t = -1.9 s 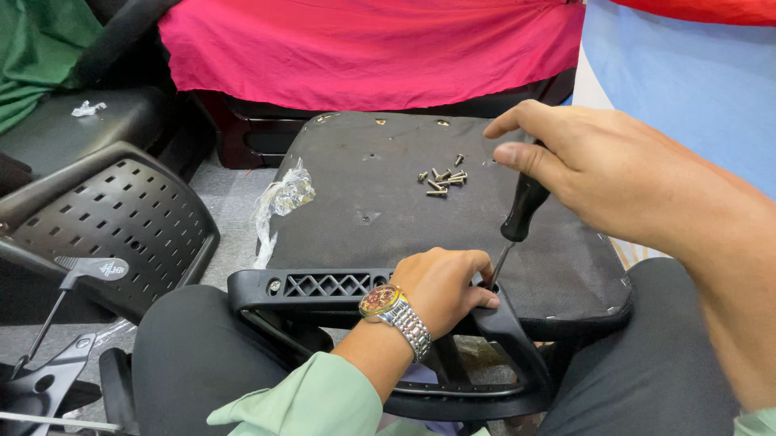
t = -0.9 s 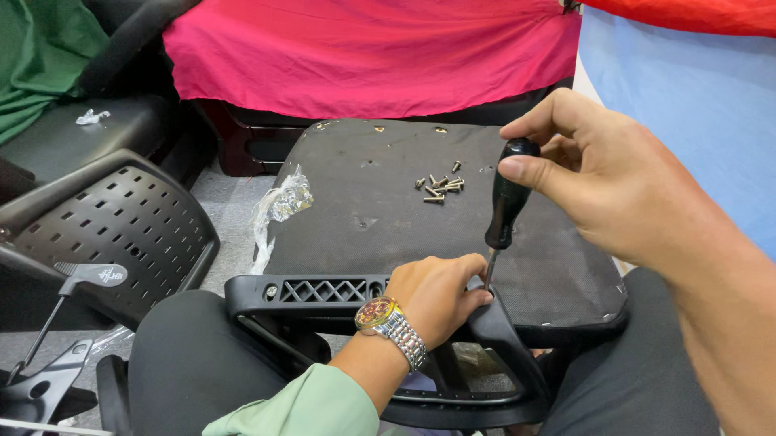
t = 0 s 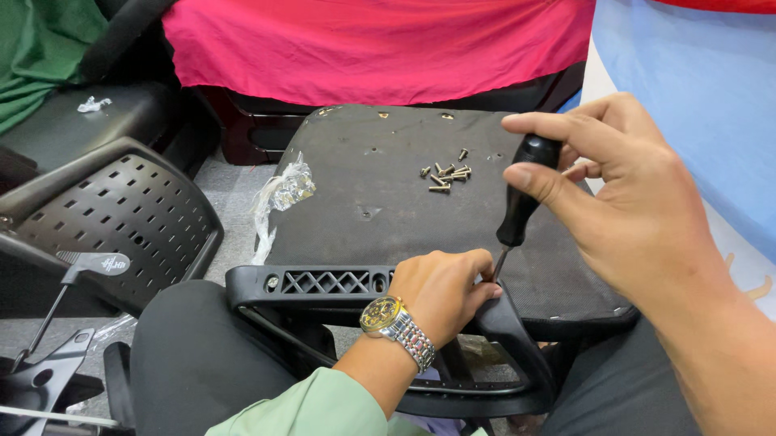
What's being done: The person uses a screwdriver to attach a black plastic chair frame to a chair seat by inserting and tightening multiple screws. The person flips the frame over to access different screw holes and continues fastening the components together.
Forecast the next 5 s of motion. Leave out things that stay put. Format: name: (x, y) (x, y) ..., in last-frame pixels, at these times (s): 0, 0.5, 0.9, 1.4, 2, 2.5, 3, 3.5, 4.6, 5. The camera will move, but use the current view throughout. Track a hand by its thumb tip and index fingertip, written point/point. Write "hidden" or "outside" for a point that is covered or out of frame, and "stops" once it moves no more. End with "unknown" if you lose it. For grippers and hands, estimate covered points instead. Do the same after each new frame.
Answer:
right hand: (515, 174)/(512, 121) (511, 175)/(551, 131) (504, 186)/(529, 129) (522, 177)/(543, 142) (532, 183)/(551, 140) (529, 185)/(553, 140) (516, 177)/(555, 141) (527, 182)/(565, 140) (544, 173)/(541, 144) (528, 174)/(506, 146)

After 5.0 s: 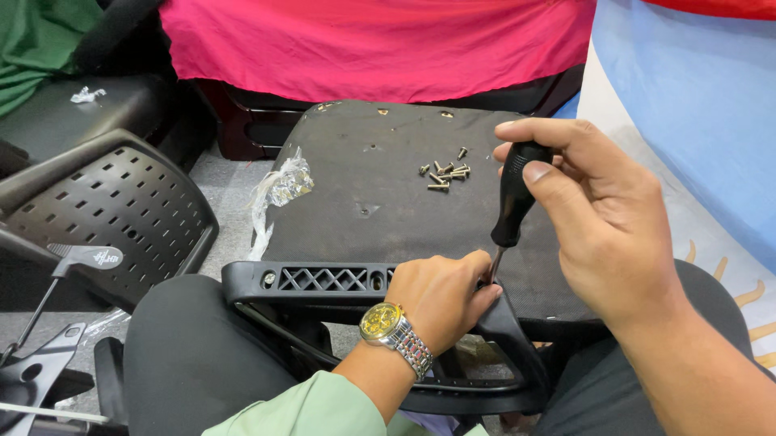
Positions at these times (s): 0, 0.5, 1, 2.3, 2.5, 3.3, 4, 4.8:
black-handled screwdriver: (510, 218) (523, 217) (505, 221) (536, 225) (520, 221) (520, 217) (524, 229) (530, 226)
right hand: (534, 172)/(512, 143) (570, 144)/(558, 132) (501, 170)/(529, 141) (559, 172)/(607, 114) (537, 185)/(562, 129) (537, 185)/(569, 130) (524, 179)/(556, 133) (537, 170)/(587, 138)

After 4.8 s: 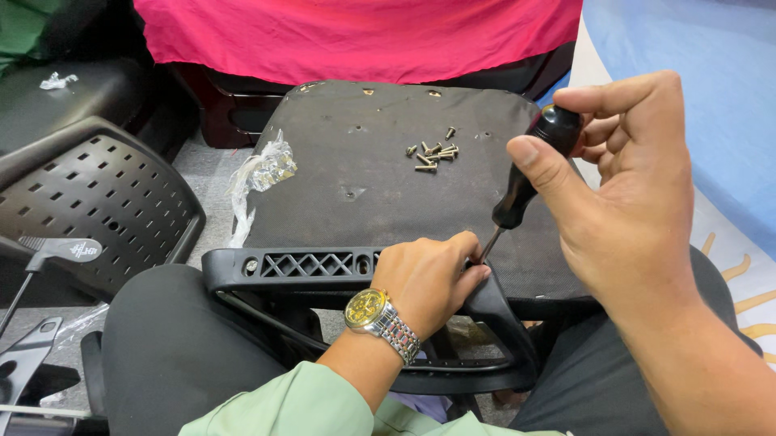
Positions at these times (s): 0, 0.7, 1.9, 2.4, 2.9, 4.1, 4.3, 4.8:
right hand: (522, 141)/(574, 104) (538, 150)/(555, 119) (520, 152)/(559, 108) (536, 128)/(545, 98) (554, 128)/(556, 93) (547, 127)/(557, 88) (570, 141)/(569, 106) (543, 134)/(555, 93)

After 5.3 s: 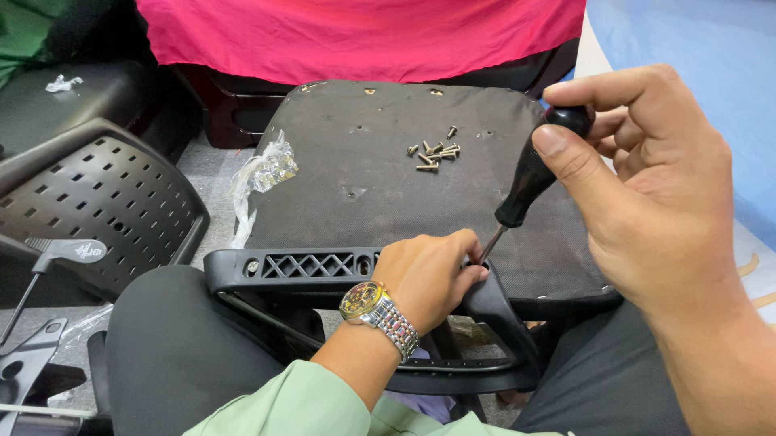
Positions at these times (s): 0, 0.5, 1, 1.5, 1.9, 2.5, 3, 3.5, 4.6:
black-handled screwdriver: (520, 197) (505, 193) (514, 196) (501, 199) (507, 195) (499, 186) (504, 189) (648, 130) (485, 235)
left hand: (483, 272)/(470, 261) (485, 273)/(466, 259) (483, 273)/(466, 259) (485, 272)/(466, 260) (489, 270)/(469, 256) (486, 261)/(465, 251) (482, 270)/(467, 259) (482, 259)/(457, 253) (451, 245)/(426, 240)
right hand: (541, 134)/(551, 85) (538, 140)/(533, 102) (558, 142)/(563, 84) (508, 148)/(516, 104) (506, 144)/(518, 101) (520, 133)/(516, 57) (521, 146)/(509, 82) (738, 58)/(709, 45) (463, 254)/(454, 239)

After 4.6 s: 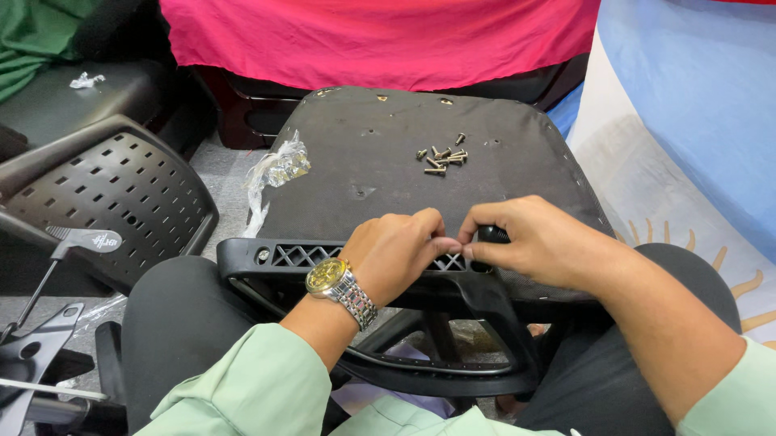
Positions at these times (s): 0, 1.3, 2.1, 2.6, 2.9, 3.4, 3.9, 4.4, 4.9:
black-handled screwdriver: (490, 235) (266, 172) (234, 193) (221, 204) (202, 220) (197, 213) (182, 211) (216, 198) (208, 195)
left hand: (457, 243)/(432, 239) (264, 267)/(263, 251) (284, 296)/(264, 254) (284, 305)/(265, 264) (274, 298)/(271, 269) (266, 290)/(279, 276) (193, 226)/(227, 211) (248, 223)/(238, 219) (238, 212)/(241, 225)
right hand: (467, 252)/(459, 238) (254, 141)/(208, 87) (206, 155)/(157, 93) (188, 167)/(134, 104) (186, 195)/(136, 133) (133, 175)/(117, 129) (138, 178)/(118, 110) (158, 164)/(152, 108) (164, 167)/(145, 104)

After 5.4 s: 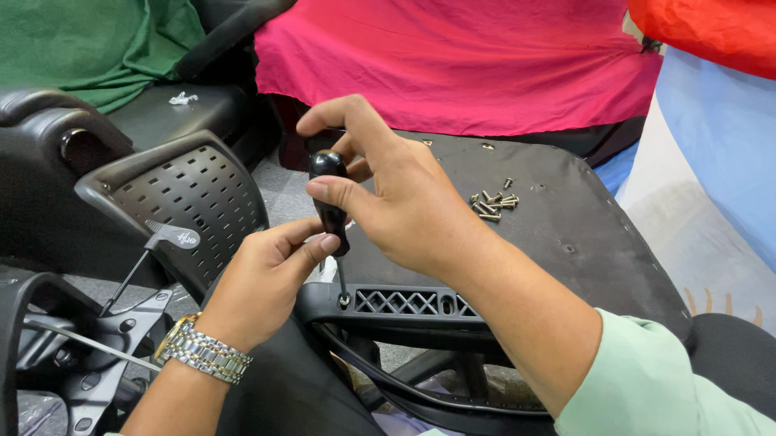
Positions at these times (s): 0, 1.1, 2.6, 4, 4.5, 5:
left hand: (334, 242)/(343, 241) (340, 249)/(338, 241) (356, 249)/(333, 234) (333, 335)/(333, 272) (330, 327)/(342, 271) (331, 326)/(341, 270)
right hand: (318, 189)/(319, 139) (321, 176)/(299, 147) (311, 181)/(326, 160) (333, 191)/(308, 142) (318, 186)/(308, 139) (312, 199)/(307, 145)

